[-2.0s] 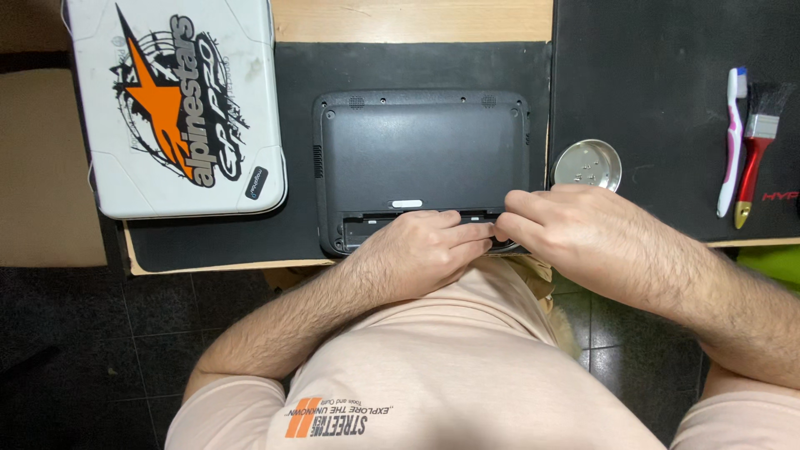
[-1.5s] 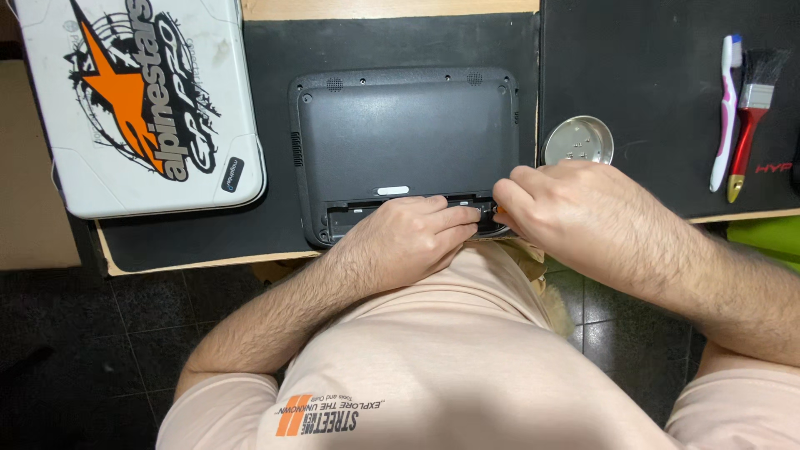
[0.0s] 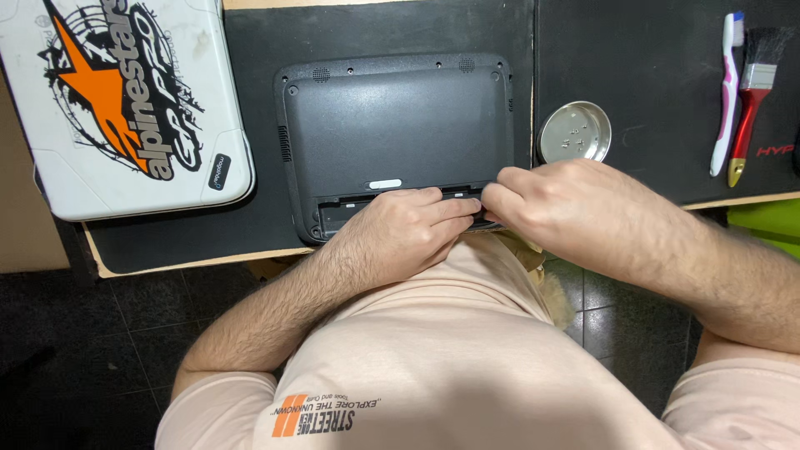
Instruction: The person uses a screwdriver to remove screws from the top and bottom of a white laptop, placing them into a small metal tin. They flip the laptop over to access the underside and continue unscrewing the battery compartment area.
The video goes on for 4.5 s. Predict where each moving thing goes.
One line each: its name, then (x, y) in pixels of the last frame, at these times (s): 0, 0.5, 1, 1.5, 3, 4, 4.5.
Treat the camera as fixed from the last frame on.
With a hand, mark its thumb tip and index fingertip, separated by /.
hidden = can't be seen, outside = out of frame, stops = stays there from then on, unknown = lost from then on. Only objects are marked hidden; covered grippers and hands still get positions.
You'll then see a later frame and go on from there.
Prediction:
right hand: (517, 205)/(523, 216) (513, 203)/(521, 212) (523, 208)/(521, 225) (531, 211)/(521, 216) (520, 210)/(517, 219) (506, 208)/(507, 213) (507, 208)/(516, 212)

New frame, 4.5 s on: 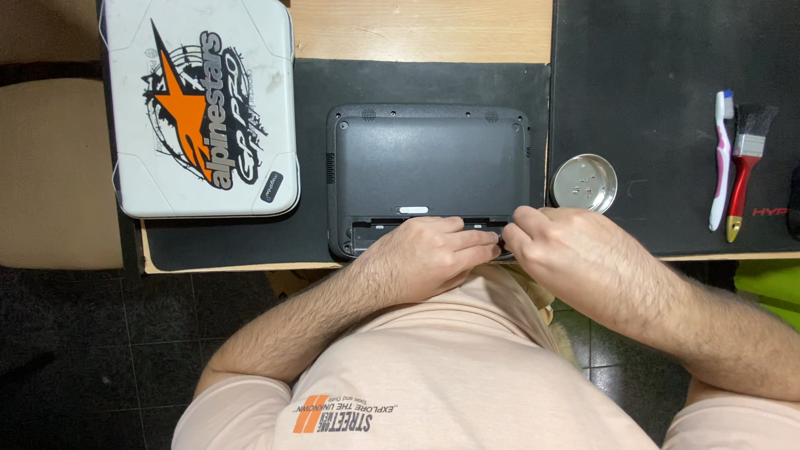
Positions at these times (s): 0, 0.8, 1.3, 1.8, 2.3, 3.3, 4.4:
red and orange screwdriver: hidden hidden hidden (506, 238) (630, 265) (644, 205) (659, 210)
right hand: (523, 240)/(531, 244) (528, 233)/(532, 242) (523, 237)/(524, 243) (531, 241)/(533, 247) (596, 256)/(608, 254) (628, 190)/(636, 196) (649, 193)/(657, 199)

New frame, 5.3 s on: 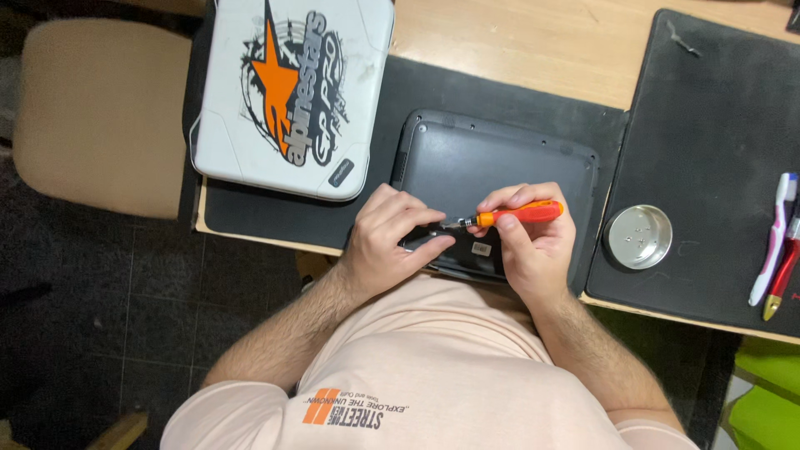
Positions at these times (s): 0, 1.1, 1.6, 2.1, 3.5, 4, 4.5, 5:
red and orange screwdriver: (512, 215) (511, 222) (508, 227) (495, 228) (501, 236) (494, 234) stops
left hand: (453, 233)/(444, 218) (449, 231)/(450, 232) (450, 231)/(447, 235) (448, 230)/(443, 237) (440, 261)/(443, 249) (444, 268)/(445, 252) (438, 272)/(450, 258) (439, 270)/(451, 258)
right hand: (504, 215)/(515, 206) (495, 219)/(510, 215) (485, 223)/(504, 220) (469, 235)/(521, 204) (479, 244)/(526, 208) (476, 242)/(514, 209) (472, 242)/(509, 209) (471, 242)/(501, 211)

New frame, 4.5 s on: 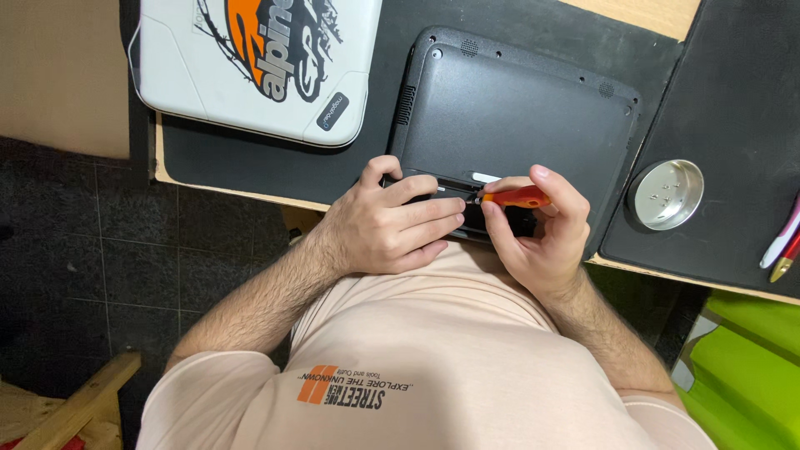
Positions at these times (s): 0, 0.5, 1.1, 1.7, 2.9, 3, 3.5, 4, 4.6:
red and orange screwdriver: (511, 196) (508, 198) (483, 212) (498, 206) (499, 207) (499, 206) (490, 207) (498, 205) (478, 208)
right hand: (487, 203)/(538, 167) (485, 202)/(528, 170) (466, 211)/(484, 208) (474, 207)/(509, 195) (479, 205)/(514, 199) (469, 207)/(508, 197) (470, 205)/(496, 203) (483, 206)/(508, 202) (486, 204)/(493, 208)

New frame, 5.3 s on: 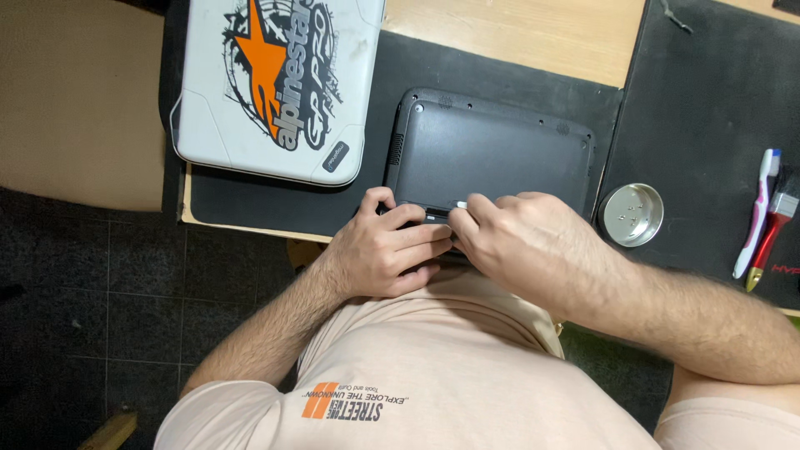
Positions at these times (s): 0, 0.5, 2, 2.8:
left hand: (439, 258)/(449, 241) (440, 260)/(444, 247) (439, 267)/(436, 255) (439, 267)/(442, 254)

